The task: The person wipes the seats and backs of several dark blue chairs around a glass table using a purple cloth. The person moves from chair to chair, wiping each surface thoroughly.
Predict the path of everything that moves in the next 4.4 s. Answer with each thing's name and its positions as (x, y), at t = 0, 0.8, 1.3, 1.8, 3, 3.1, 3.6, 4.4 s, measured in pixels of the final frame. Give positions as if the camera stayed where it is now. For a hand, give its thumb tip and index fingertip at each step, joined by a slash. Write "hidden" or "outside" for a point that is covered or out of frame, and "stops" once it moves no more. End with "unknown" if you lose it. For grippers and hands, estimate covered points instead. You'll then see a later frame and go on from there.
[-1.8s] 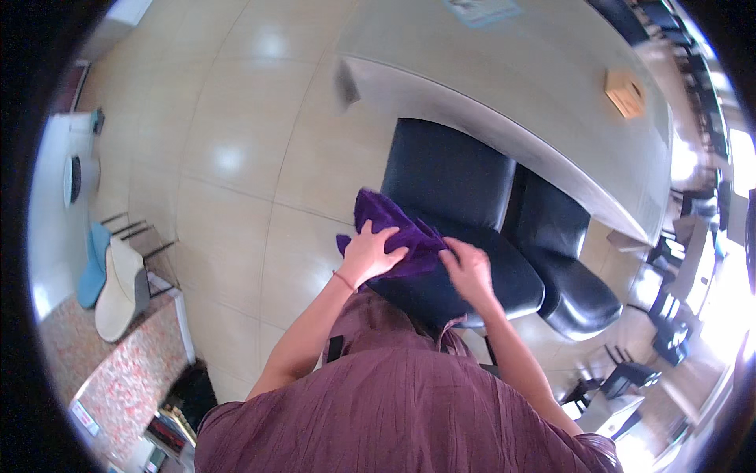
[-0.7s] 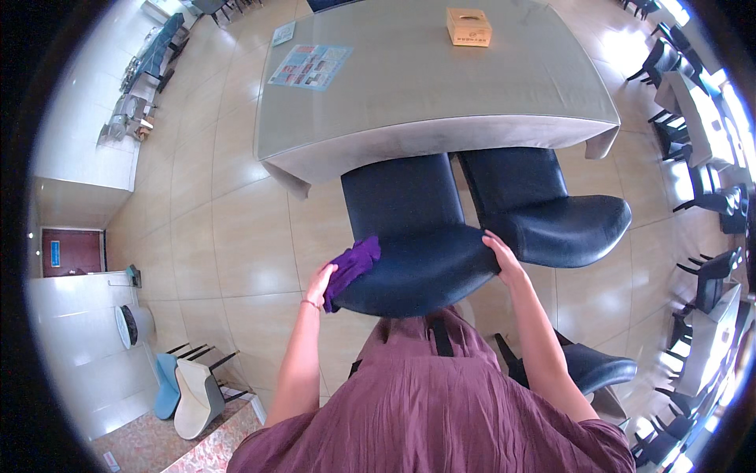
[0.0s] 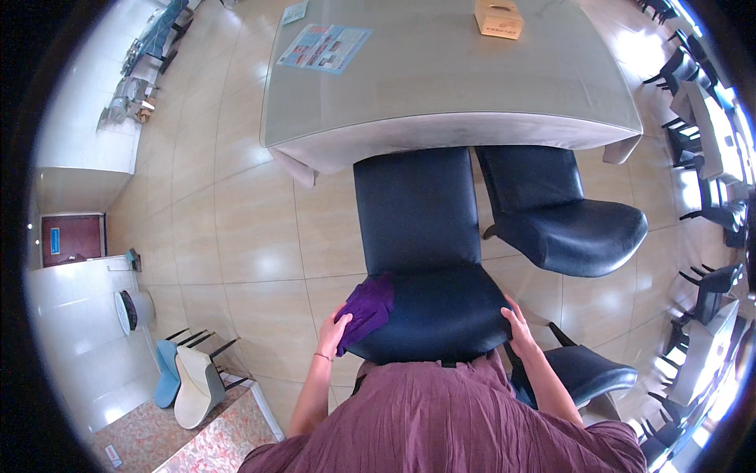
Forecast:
purple cloth: (367, 307) (353, 305) (377, 205) (411, 223) (390, 236) (392, 234) (436, 189) (440, 181)
left hand: (350, 313)/(348, 304) (323, 335)/(325, 317) (341, 230)/(344, 221) (402, 241)/(398, 221) (387, 263)/(373, 243) (391, 245)/(377, 226) (442, 201)/(435, 180) (435, 168)/(434, 150)
right hand: (503, 309)/(503, 295) (370, 297)/(372, 292) (419, 206)/(421, 201) (436, 229)/(440, 210) (395, 257)/(389, 239) (396, 239)/(391, 223) (456, 187)/(463, 171) (454, 158)/(467, 146)

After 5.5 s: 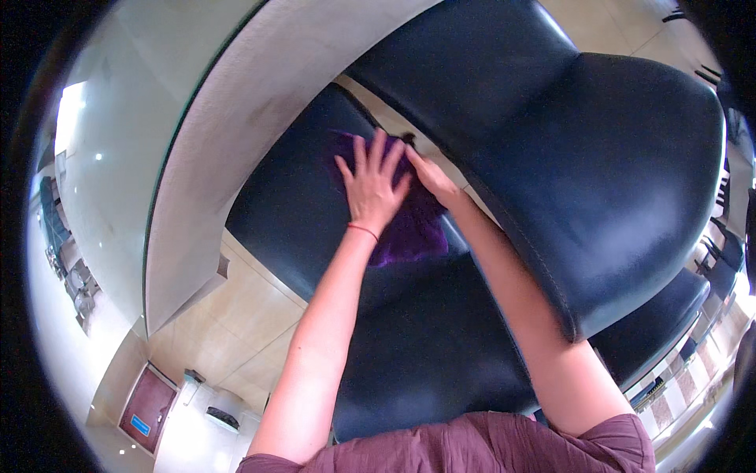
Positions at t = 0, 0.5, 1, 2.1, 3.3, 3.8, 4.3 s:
purple cloth: (399, 207) (423, 215) (487, 285) (387, 311) (368, 386) (339, 382) (345, 379)
left hand: (407, 175)/(400, 141) (467, 230)/(453, 214) (490, 317)/(508, 302) (377, 332)/(380, 314) (352, 392)/(348, 383) (319, 382)/(316, 374) (330, 384)/(326, 378)
right hand: (404, 149)/(401, 152) (471, 228)/(470, 224) (519, 320)/(510, 304) (410, 315)/(411, 305) (401, 391)/(413, 385) (372, 388)/(382, 383) (380, 373)/(378, 365)

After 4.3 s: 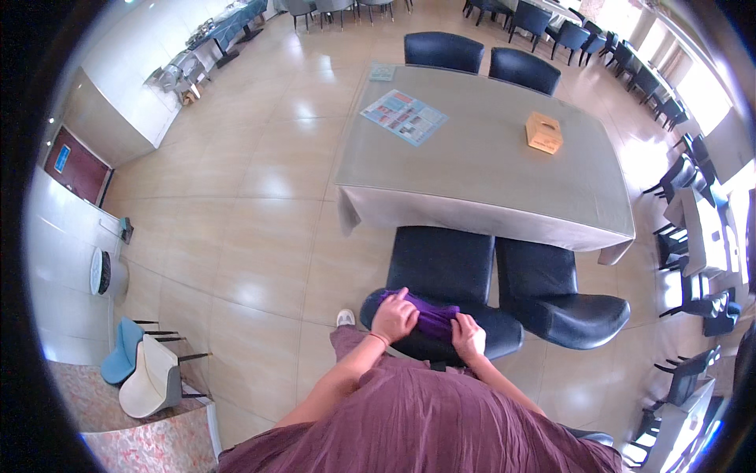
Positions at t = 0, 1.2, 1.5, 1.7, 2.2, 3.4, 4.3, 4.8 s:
purple cloth: (428, 316) (328, 242) (358, 188) (378, 153) (383, 165) (380, 149) (450, 173) (445, 173)
left hand: (418, 312)/(412, 311) (289, 205)/(290, 206) (328, 141)/(327, 142) (352, 124)/(352, 106) (373, 181)/(388, 164) (369, 155)/(387, 153) (413, 181)/(436, 177) (431, 177)/(451, 176)
right hand: (453, 320)/(456, 316) (385, 267)/(391, 259) (415, 188)/(419, 183) (431, 160)/(442, 150) (386, 185)/(400, 172) (376, 163)/(394, 157) (434, 185)/(454, 185) (448, 182)/(466, 185)

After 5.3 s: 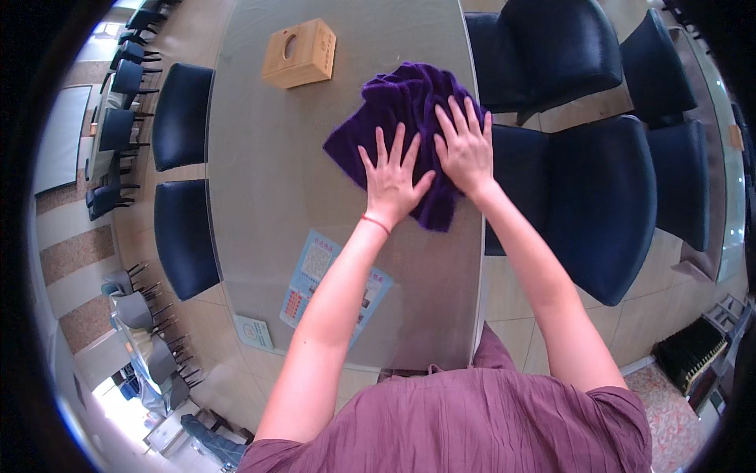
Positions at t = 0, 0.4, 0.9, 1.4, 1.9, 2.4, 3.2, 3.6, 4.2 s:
purple cloth: (411, 136) (428, 240) (394, 299) (314, 296) (265, 232) (244, 207) (297, 236) (259, 182) (276, 239)
left hand: (431, 174)/(418, 135) (443, 301)/(436, 264) (396, 343)/(391, 322) (315, 311)/(294, 290) (264, 247)/(248, 225) (238, 231)/(223, 216) (286, 250)/(284, 218) (253, 195)/(241, 169) (258, 308)/(253, 285)
right hand: (437, 136)/(439, 108) (453, 278)/(455, 252) (411, 327)/(416, 309) (314, 291)/(304, 270) (260, 220)/(252, 199) (236, 204)/(228, 186) (311, 218)/(315, 197) (265, 164)/(266, 142) (283, 306)/(277, 293)

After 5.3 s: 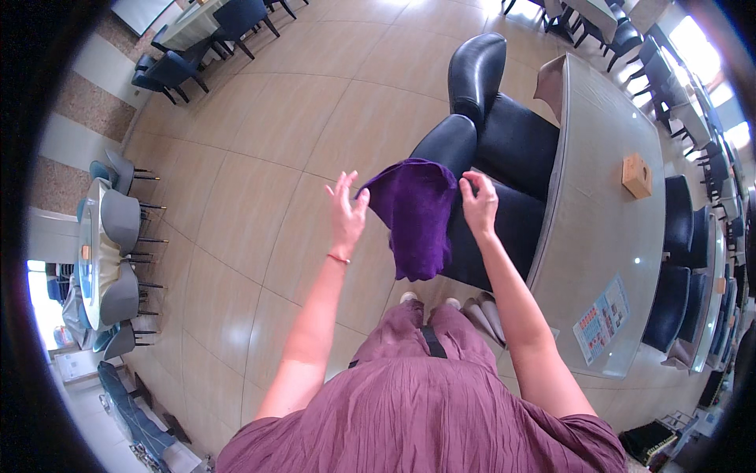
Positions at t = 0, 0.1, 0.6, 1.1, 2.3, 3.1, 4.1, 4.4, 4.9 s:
purple cloth: (416, 213) (417, 219) (416, 229) (443, 145) (432, 160) (429, 189) (417, 218) (420, 219) (403, 233)
left hand: (367, 191)/(355, 173) (379, 213)/(365, 192) (408, 275)/(399, 249) (426, 160)/(423, 136) (453, 161)/(470, 151) (414, 180)/(428, 150) (420, 217)/(426, 220) (399, 218)/(417, 230) (408, 248)/(415, 254)
right hand: (462, 181)/(465, 176) (437, 200)/(443, 186) (415, 261)/(422, 238) (429, 144)/(441, 129) (449, 166)/(460, 167) (399, 203)/(426, 198) (422, 226)/(421, 246) (401, 236)/(412, 256) (416, 260)/(416, 263)

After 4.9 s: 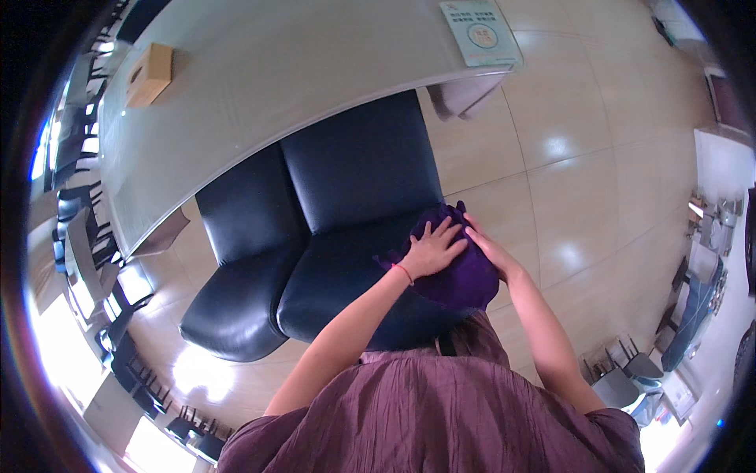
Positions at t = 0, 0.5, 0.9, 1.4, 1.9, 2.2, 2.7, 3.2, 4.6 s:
purple cloth: (452, 263) (422, 228) (455, 246) (424, 226) (451, 258) (424, 248) (327, 279) (359, 265) (351, 258)
left hand: (463, 246)/(457, 226) (428, 215)/(425, 208) (449, 257)/(453, 246) (433, 219)/(428, 210) (459, 268)/(456, 251) (396, 296)/(403, 282) (309, 283)/(301, 271) (328, 276)/(316, 270) (336, 282)/(321, 264)
right hand: (468, 227)/(462, 215) (433, 211)/(429, 210) (463, 268)/(451, 255) (431, 225)/(421, 219) (453, 269)/(441, 259) (428, 269)/(426, 255) (338, 287)/(339, 266) (392, 261)/(392, 245) (454, 226)/(468, 231)

